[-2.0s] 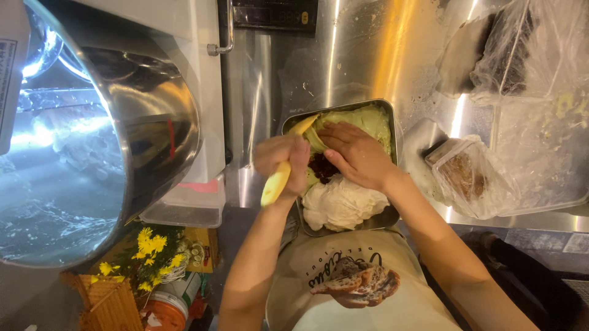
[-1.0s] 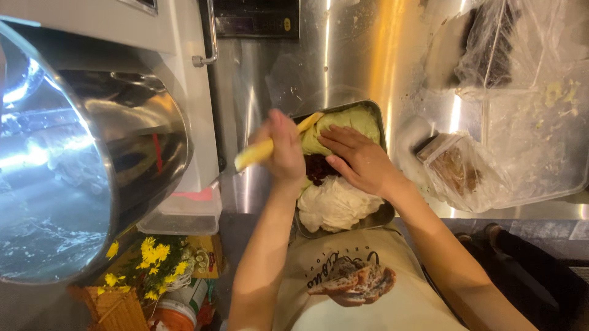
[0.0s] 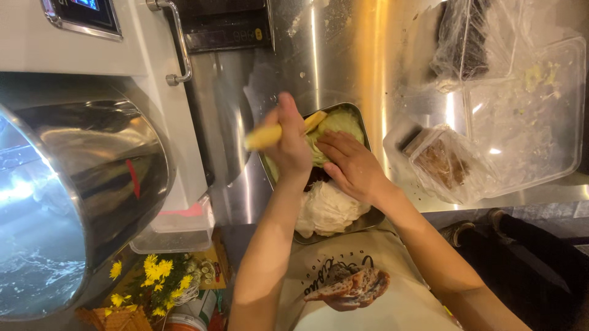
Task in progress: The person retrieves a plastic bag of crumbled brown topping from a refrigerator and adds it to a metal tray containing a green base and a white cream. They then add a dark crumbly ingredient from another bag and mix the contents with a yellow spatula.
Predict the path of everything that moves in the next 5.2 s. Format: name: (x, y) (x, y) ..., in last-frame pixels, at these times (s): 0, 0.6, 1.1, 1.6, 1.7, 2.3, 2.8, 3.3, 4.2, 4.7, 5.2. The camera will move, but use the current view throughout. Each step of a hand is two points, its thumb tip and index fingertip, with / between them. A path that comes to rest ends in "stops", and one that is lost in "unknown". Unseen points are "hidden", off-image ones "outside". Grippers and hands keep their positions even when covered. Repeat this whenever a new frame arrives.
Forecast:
yellow spatula: (285, 131) (297, 197) (308, 109) (299, 192) (310, 172) (366, 105) (324, 234) (284, 192) (294, 185) (296, 240) (314, 257)
green dough: (318, 138) (313, 144) (316, 142) (314, 144) (315, 141) (321, 148) (311, 151) (312, 156) stops
left hand: (283, 98)/(297, 129) (322, 199)/(312, 216) (313, 70)/(319, 110) (317, 194)/(310, 215) (326, 161)/(321, 182) (410, 107)/(391, 88) (356, 314)/(322, 309) (312, 200)/(284, 219) (322, 183)/(320, 188) (335, 309)/(296, 312) outside
right hand: (325, 165)/(319, 143) (336, 162)/(331, 134) (354, 171)/(359, 138) (348, 169)/(347, 137) (347, 171)/(347, 138) (379, 172)/(384, 150) (329, 132)/(320, 126) (320, 157)/(314, 140) (342, 137)/(323, 130) (316, 165)/(304, 155) (316, 167)/(296, 157)

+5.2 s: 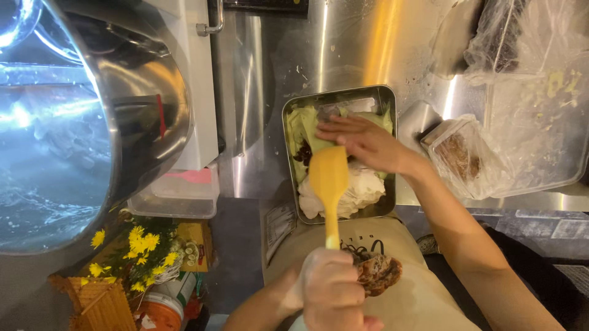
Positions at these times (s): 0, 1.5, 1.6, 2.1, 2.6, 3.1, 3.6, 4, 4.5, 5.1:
yellow spatula: (331, 230) (131, 216) (129, 209) (145, 193) stops
green dough: (333, 134) (340, 132) (340, 132) (340, 132) (340, 132) (340, 132) (340, 132) (340, 132) (340, 132) (350, 128)
left hand: (384, 316)/(336, 307) (62, 217)/(96, 231) (69, 205)/(98, 216) (111, 224)/(117, 229) (312, 231)/(310, 200) (346, 207)/(350, 185) (350, 221)/(350, 184) (351, 220)/(359, 187) (353, 215)/(361, 189) (347, 160)/(348, 123)
right hand: (342, 141)/(319, 131) (354, 189)/(360, 159) (351, 192)/(354, 167) (358, 220)/(373, 204) (348, 223)/(368, 197) (359, 208)/(369, 179) (353, 208)/(356, 176) (370, 211)/(373, 183) (370, 209)/(375, 184) (397, 207)/(404, 192)

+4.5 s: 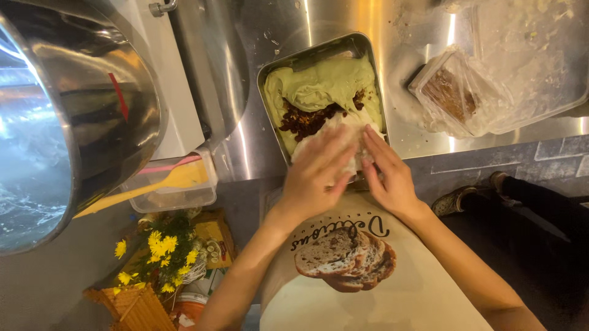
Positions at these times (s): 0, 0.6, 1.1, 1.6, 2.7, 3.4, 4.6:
green dough: (321, 85) (332, 85) (322, 88) (323, 97) stops
white dough: (338, 143) (339, 154) (339, 154) (339, 154) (334, 165) (339, 157) (344, 175)
left hand: (347, 171)/(350, 142) (331, 116)/(325, 75) (330, 91)/(317, 65) (321, 93)/(304, 68) (338, 175)/(321, 140) (338, 186)/(323, 149) (323, 189)/(332, 174)
right hand: (364, 163)/(365, 135) (392, 155)/(396, 139) (327, 80)/(332, 55) (333, 86)/(331, 59) (341, 164)/(332, 133) (353, 171)/(349, 141) (368, 181)/(361, 171)

